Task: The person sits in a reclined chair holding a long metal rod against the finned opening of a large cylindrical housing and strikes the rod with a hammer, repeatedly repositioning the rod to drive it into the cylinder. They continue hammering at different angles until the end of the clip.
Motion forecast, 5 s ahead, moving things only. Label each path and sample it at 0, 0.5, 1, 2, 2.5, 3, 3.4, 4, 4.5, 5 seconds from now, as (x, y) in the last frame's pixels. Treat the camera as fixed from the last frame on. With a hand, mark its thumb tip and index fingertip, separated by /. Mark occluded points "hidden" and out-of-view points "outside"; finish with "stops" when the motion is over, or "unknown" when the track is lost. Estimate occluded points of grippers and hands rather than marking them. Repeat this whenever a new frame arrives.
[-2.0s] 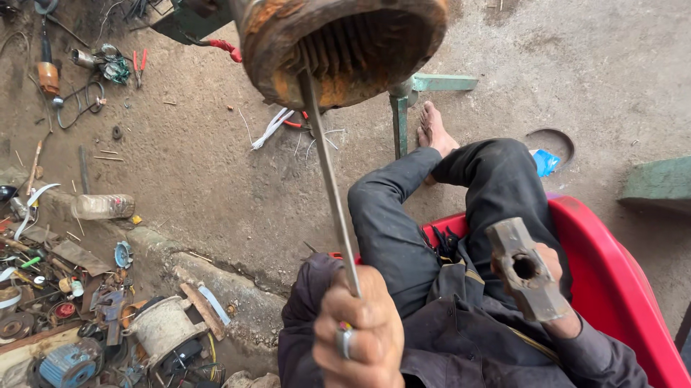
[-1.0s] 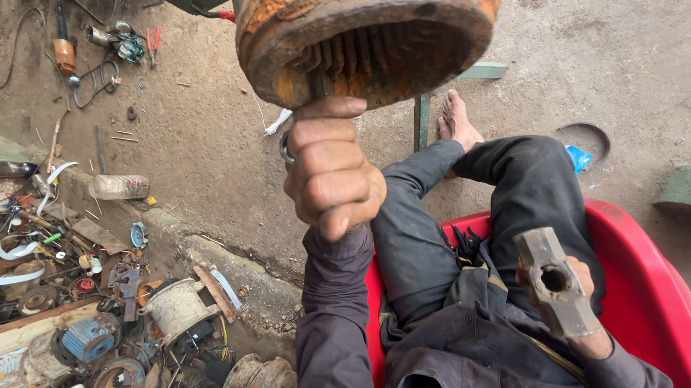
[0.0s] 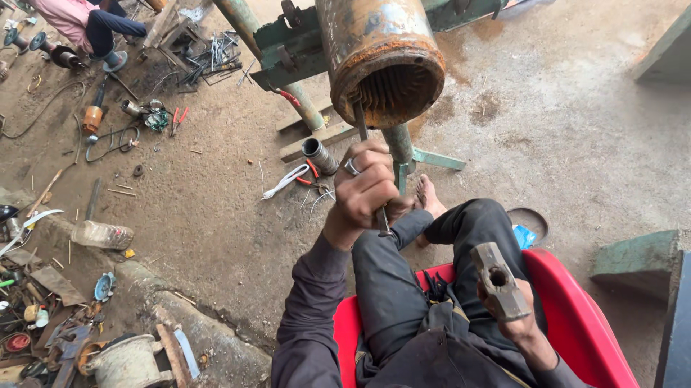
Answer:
long flat metal rod: (365, 140) (386, 239) (392, 255) (359, 240) (344, 242) (338, 227) (338, 218) (349, 205) (364, 203) (355, 202)
short-handled sledgehammer: (499, 280) (492, 279) (481, 282) outside outside outside outside outside (410, 387) outside
left hand: (413, 206)/(395, 196) outside/(414, 367) outside (384, 360)/(374, 361) (370, 347)/(367, 353) (350, 342)/(360, 319) (356, 305)/(357, 306) (377, 271)/(369, 285) (404, 281)/(388, 280) (391, 263)/(373, 270)
right hand: (480, 292)/(477, 283) (477, 294)/(477, 291) (474, 302)/(473, 295) outside outside outside outside/(405, 380) outside/(419, 364) (417, 387)/(426, 358) (416, 382)/(425, 349)

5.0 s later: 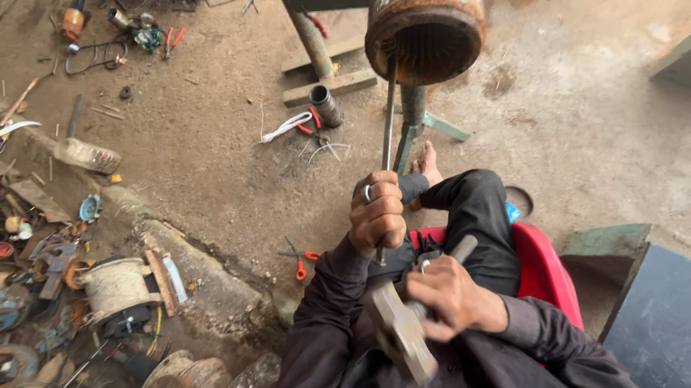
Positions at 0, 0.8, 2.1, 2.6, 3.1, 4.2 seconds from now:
long flat metal rod: (387, 156) (387, 151) (431, 149) (428, 136) (425, 134) (424, 114)
short-handled sledgehammer: (401, 332) (394, 343) (463, 334) (447, 306) (473, 326) (450, 294)
left hand: (412, 218)/(395, 222) (402, 213)/(396, 217) (448, 217)/(453, 214) (442, 200)/(447, 197) (443, 187)/(440, 188) (437, 152)/(440, 151)
right hand: (413, 325)/(424, 299) (408, 323)/(418, 293) (459, 325)/(454, 295) (457, 303)/(462, 279) (471, 303)/(459, 281) (449, 269)/(449, 248)

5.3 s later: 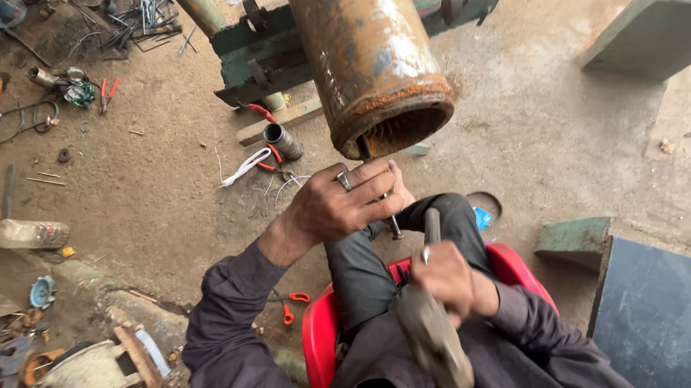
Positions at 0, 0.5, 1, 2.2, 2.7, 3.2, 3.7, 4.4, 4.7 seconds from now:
long flat metal rod: (375, 167) (383, 181) (385, 193) (375, 185) (357, 149) (356, 163) (375, 199) (396, 262) (388, 259)
short-handled sledgehammer: (434, 336) (402, 274) (436, 287) (393, 233) (438, 227) (432, 234) (433, 228) (436, 228) (431, 234)
left hand: (388, 201)/(403, 193) (389, 188)/(398, 179) (383, 182)/(392, 169) (367, 170)/(394, 157) (383, 186)/(387, 175) (385, 214)/(384, 204) (412, 278)/(418, 274) (449, 386)/outside (439, 384)/outside
right hand: (431, 316)/(428, 286) (408, 280)/(410, 253) (427, 277)/(416, 245) (402, 251)/(392, 223) (422, 236)/(423, 226) (417, 240)/(418, 220) (419, 236)/(419, 217) (422, 236)/(422, 223) (417, 239)/(418, 222)

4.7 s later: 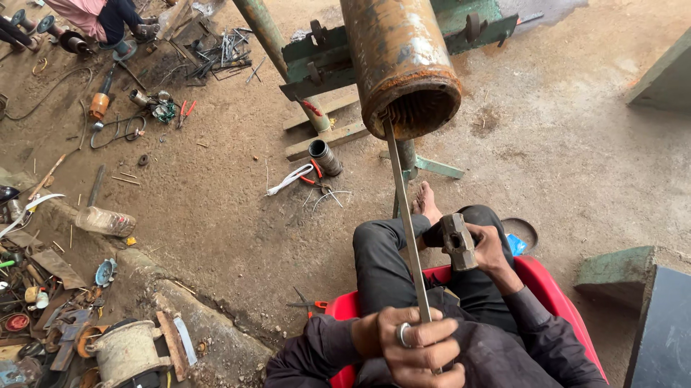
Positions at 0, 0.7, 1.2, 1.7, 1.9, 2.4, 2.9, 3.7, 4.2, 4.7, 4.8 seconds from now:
long flat metal rod: (411, 242) (410, 252) (422, 248) (452, 252) (435, 251) (382, 255) (355, 249) (448, 231) (548, 175) (565, 176) (560, 180)
short-handled sledgehammer: (458, 241) (521, 220) (561, 308) (600, 386) outside outside outside outside outside outside outside
left hand: (451, 358)/(455, 366) (448, 337)/(438, 341) (471, 323)/(463, 335) (502, 325)/(496, 330) (481, 320)/(472, 330) (411, 325)/(401, 330) (380, 314)/(363, 318) (506, 312)/(505, 317) (642, 243)/(665, 246) (654, 223)/(683, 226) (649, 234)/(672, 234)
right hand: (444, 245)/(446, 230) (497, 233)/(494, 239) (531, 335)/(513, 305) outside/(554, 365) (500, 380)/(507, 362) outside/(456, 370) outside outside outside/(655, 302) outside outside

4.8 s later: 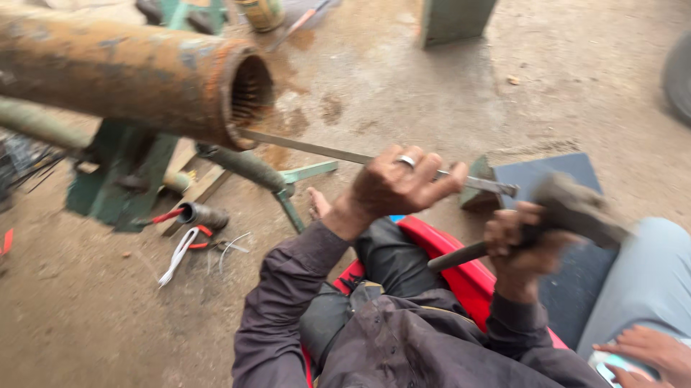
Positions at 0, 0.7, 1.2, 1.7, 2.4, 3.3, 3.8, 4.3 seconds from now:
long flat metal rod: (370, 161) (345, 194) (330, 197) (337, 193) (330, 187) (323, 191) (317, 198) (303, 199)
short-handled sledgehammer: (580, 210) (541, 254) (568, 296) (575, 306) (547, 271) (518, 285) (466, 262) (457, 287)
left hand: (447, 172)/(458, 166) (407, 213)/(424, 212) (408, 228)/(410, 217) (401, 212)/(406, 204) (406, 213)/(402, 197) (382, 214)/(380, 198) (365, 222)/(360, 202) (351, 220)/(342, 205)
right hand: (586, 242)/(525, 230) (533, 279)/(493, 258) (521, 314)/(500, 281) (544, 330)/(514, 284) (514, 292)/(484, 262) (504, 314)/(472, 272) (453, 274)/(432, 255) (435, 285)/(421, 260)

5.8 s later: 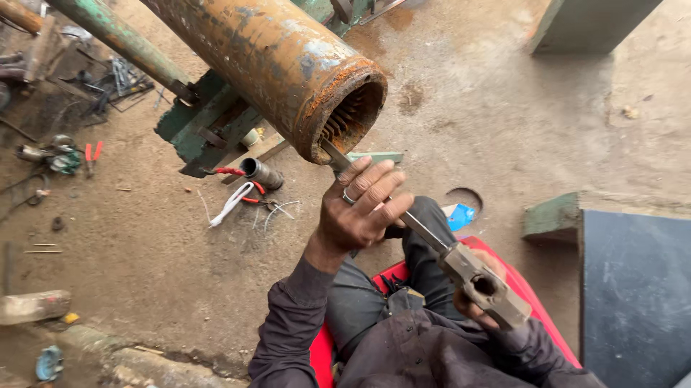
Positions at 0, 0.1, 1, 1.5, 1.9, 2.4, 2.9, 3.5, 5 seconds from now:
long flat metal rod: (383, 196) (383, 197) (366, 198) (360, 199) (345, 213) (336, 218) (359, 209) (368, 201) hidden
short-handled sledgehammer: (485, 286) (497, 296) (457, 285) (437, 293) (431, 305) (409, 313) (431, 285) (436, 268) (415, 244)
left hand: (412, 219)/(410, 195) (415, 212)/(417, 190) (402, 213)/(400, 195) (379, 194)/(383, 184) (369, 207)/(363, 193) (366, 228)/(350, 201) (373, 202)/(362, 173) (374, 198)/(368, 164) (332, 174)/(351, 159)
right hand: (466, 299)/(466, 268) (471, 309)/(471, 272) (435, 278)/(449, 259) (413, 282)/(424, 258) (402, 289)/(404, 269) (393, 296)/(393, 283) (393, 281)/(395, 254) (390, 257)/(389, 246) (373, 227)/(371, 209)

